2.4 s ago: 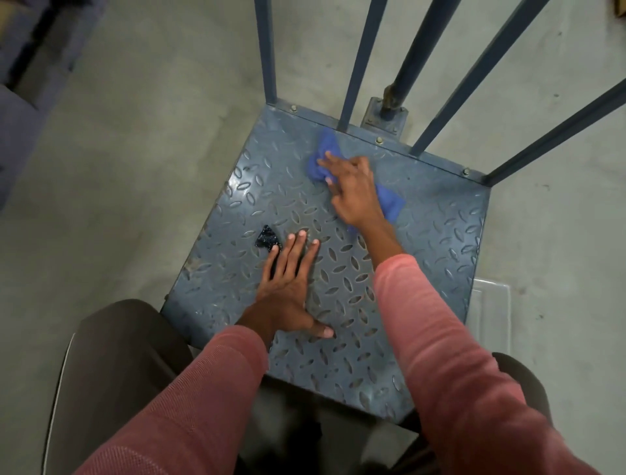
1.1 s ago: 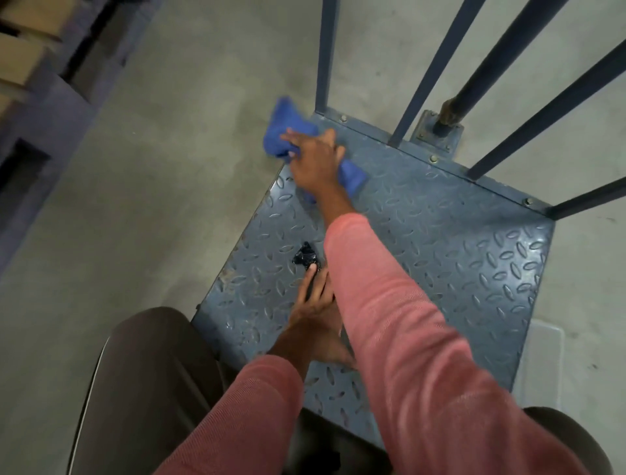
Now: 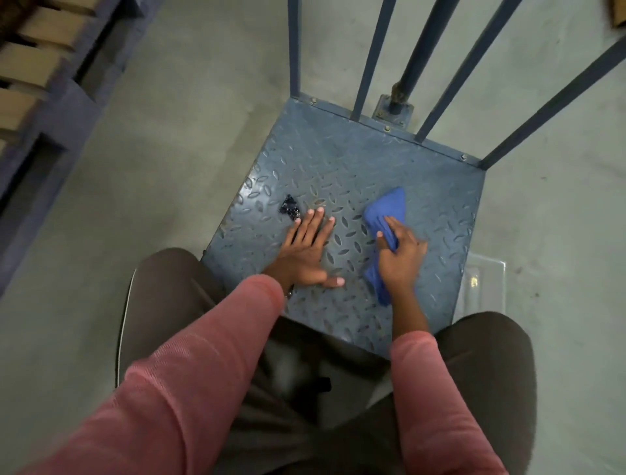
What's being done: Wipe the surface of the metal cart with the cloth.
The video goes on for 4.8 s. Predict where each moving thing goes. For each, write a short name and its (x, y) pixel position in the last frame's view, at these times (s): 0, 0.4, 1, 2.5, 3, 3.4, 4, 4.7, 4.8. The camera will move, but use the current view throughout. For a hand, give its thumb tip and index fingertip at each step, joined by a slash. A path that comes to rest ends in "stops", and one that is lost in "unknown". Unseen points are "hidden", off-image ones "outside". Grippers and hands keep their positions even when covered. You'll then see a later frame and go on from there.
blue cloth: (385, 235) (401, 242) (414, 238) (320, 187) (296, 164) (320, 197) (312, 181) (331, 217) (319, 227)
left hand: (344, 281)/(330, 213) (283, 248)/(275, 212) (279, 241)/(270, 211) (278, 240)/(256, 209) stops
right hand: (380, 236)/(384, 222) (387, 239)/(400, 225) (405, 229)/(425, 221) (327, 186)/(334, 181) (300, 161)/(308, 150) (319, 199)/(327, 179) (308, 185)/(321, 162) (337, 230)/(327, 208) (340, 229)/(323, 207)

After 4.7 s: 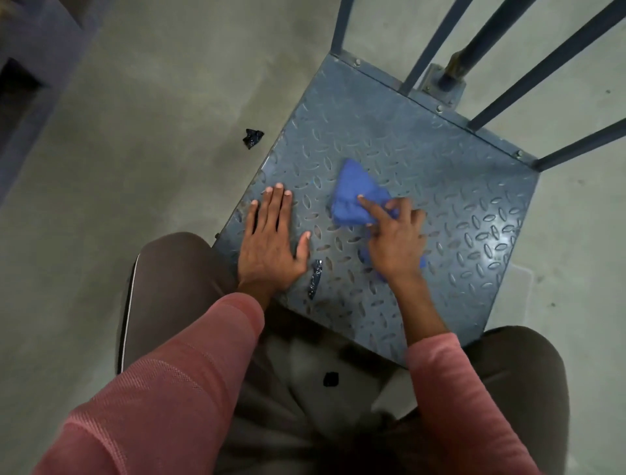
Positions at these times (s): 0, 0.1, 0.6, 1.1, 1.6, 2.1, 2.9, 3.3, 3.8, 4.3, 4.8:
blue cloth: (367, 211) (355, 222) (379, 197) (375, 202) (357, 246) (312, 325) (329, 313) (315, 288) (376, 226) (358, 207) (361, 209)
narrow black plastic strip: (315, 279) (315, 279) (315, 279) (315, 279) (313, 305) (298, 354) (288, 374) stops
left hand: (304, 232)/(281, 192) (304, 232)/(282, 193) (304, 233)/(284, 194) (303, 236)/(286, 193) (297, 243)/(285, 201) (293, 242)/(286, 200) (296, 244)/(286, 203) (290, 250)/(284, 204) (249, 262)/(252, 231) (231, 274)/(230, 248) (231, 277)/(227, 252)
right hand: (372, 226)/(364, 199) (379, 227)/(362, 199) (370, 212)/(377, 186) (371, 214)/(373, 192) (371, 256)/(363, 228) (324, 342)/(301, 310) (348, 323)/(330, 290) (320, 306)/(313, 273) (370, 228)/(383, 208) (340, 204)/(357, 188) (350, 204)/(375, 195)

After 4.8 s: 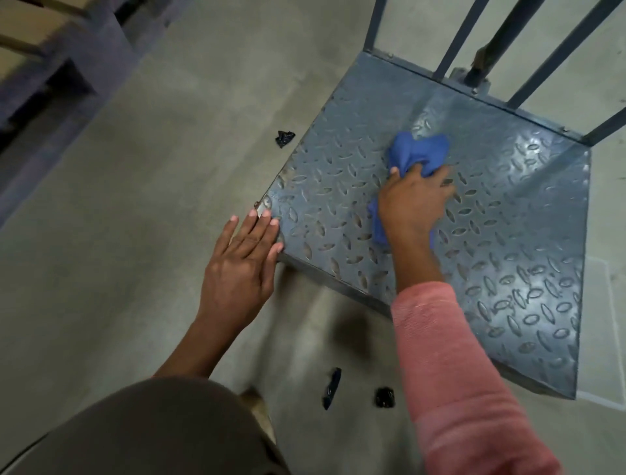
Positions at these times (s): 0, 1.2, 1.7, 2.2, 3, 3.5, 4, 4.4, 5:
blue cloth: (411, 178) (351, 233) (312, 259) (322, 272) (388, 257) (278, 197) (332, 222) (267, 186) (402, 209)
left hand: (274, 243)/(270, 216) (264, 253)/(267, 225) (264, 256)/(266, 225) (267, 262)/(265, 227) (249, 279)/(263, 229) (234, 273)/(257, 233) (231, 273)/(257, 234) (235, 270)/(262, 237) (236, 274)/(265, 238)
right hand: (400, 170)/(424, 164) (357, 248)/(352, 222) (324, 279)/(315, 245) (338, 291)/(322, 250) (383, 244)/(408, 230) (274, 194)/(278, 200) (310, 250)/(342, 200) (253, 199)/(272, 178) (389, 208)/(413, 200)

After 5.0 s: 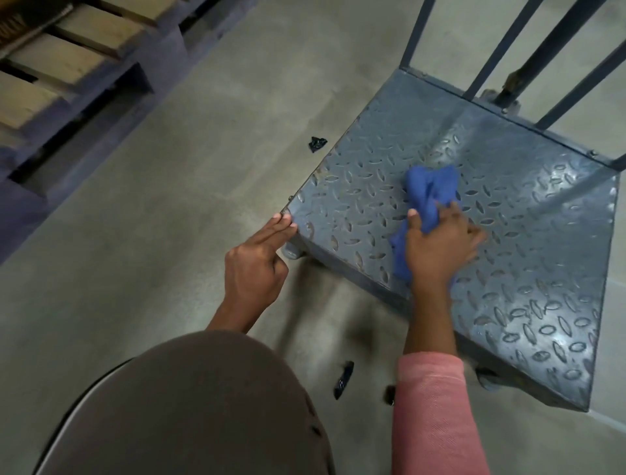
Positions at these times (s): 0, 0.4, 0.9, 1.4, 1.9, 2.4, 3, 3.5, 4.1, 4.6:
blue cloth: (425, 214) (316, 205) (393, 250) (405, 269) (406, 244) (345, 201) (371, 221) (450, 255) (427, 233) (446, 270)
left hand: (269, 257)/(296, 228) (267, 258)/(295, 229) (277, 254)/(295, 230) (305, 255)/(312, 233) (320, 252)/(320, 220) (311, 244)/(312, 215) (355, 223)/(344, 182) (356, 227)/(347, 192) (390, 241)/(380, 204) (420, 264)/(411, 224)
right hand: (414, 211)/(437, 207) (330, 205)/(313, 180) (403, 247)/(383, 224) (395, 275)/(416, 240) (405, 256)/(422, 220) (342, 196)/(356, 179) (368, 218)/(385, 202) (456, 251)/(474, 238) (433, 231)/(447, 213) (456, 280)/(468, 259)

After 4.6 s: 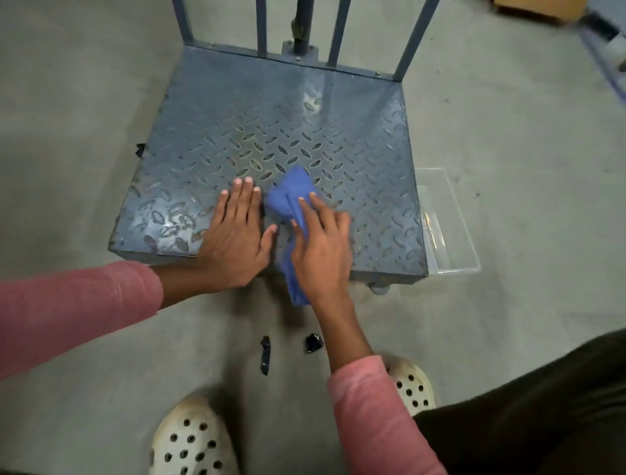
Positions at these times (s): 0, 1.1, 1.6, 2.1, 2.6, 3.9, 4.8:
blue cloth: (291, 220) (199, 209) (203, 153) (266, 152) (300, 153) (314, 168) (359, 148)
left hand: (271, 225)/(252, 193) (170, 247)/(152, 216) (182, 207)/(161, 173) (187, 198)/(163, 166) (218, 194)/(180, 160) (237, 185)/(208, 155) (236, 183)/(209, 154)
right hand: (301, 225)/(305, 203) (190, 209)/(173, 182) (198, 147)/(201, 125) (265, 148)/(271, 130) (302, 149)/(308, 133) (313, 167)/(322, 145) (365, 151)/(375, 126)

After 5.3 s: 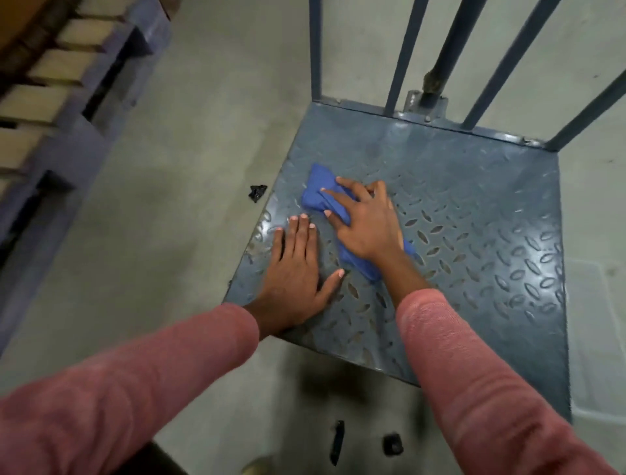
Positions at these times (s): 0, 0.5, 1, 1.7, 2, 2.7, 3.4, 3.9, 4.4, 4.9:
blue cloth: (342, 214) (334, 196) (329, 163) (308, 172) (424, 190) (393, 186) (487, 226) (552, 234) (533, 220) (483, 182)
left hand: (340, 268)/(309, 228) (335, 251)/(297, 205) (332, 254)/(296, 204) (332, 250)/(296, 204) (332, 249)/(298, 202) (332, 250)/(300, 203) (425, 301)/(368, 246) (464, 310)/(385, 234) (451, 304)/(352, 230) (451, 303)/(352, 229)
right hand: (330, 211)/(330, 191) (321, 195)/(321, 171) (316, 143)/(331, 134) (306, 182)/(301, 149) (426, 179)/(440, 165) (397, 181)/(406, 160) (496, 220)/(510, 206) (567, 229)/(574, 219) (529, 211)/(545, 200) (464, 172)/(475, 156)

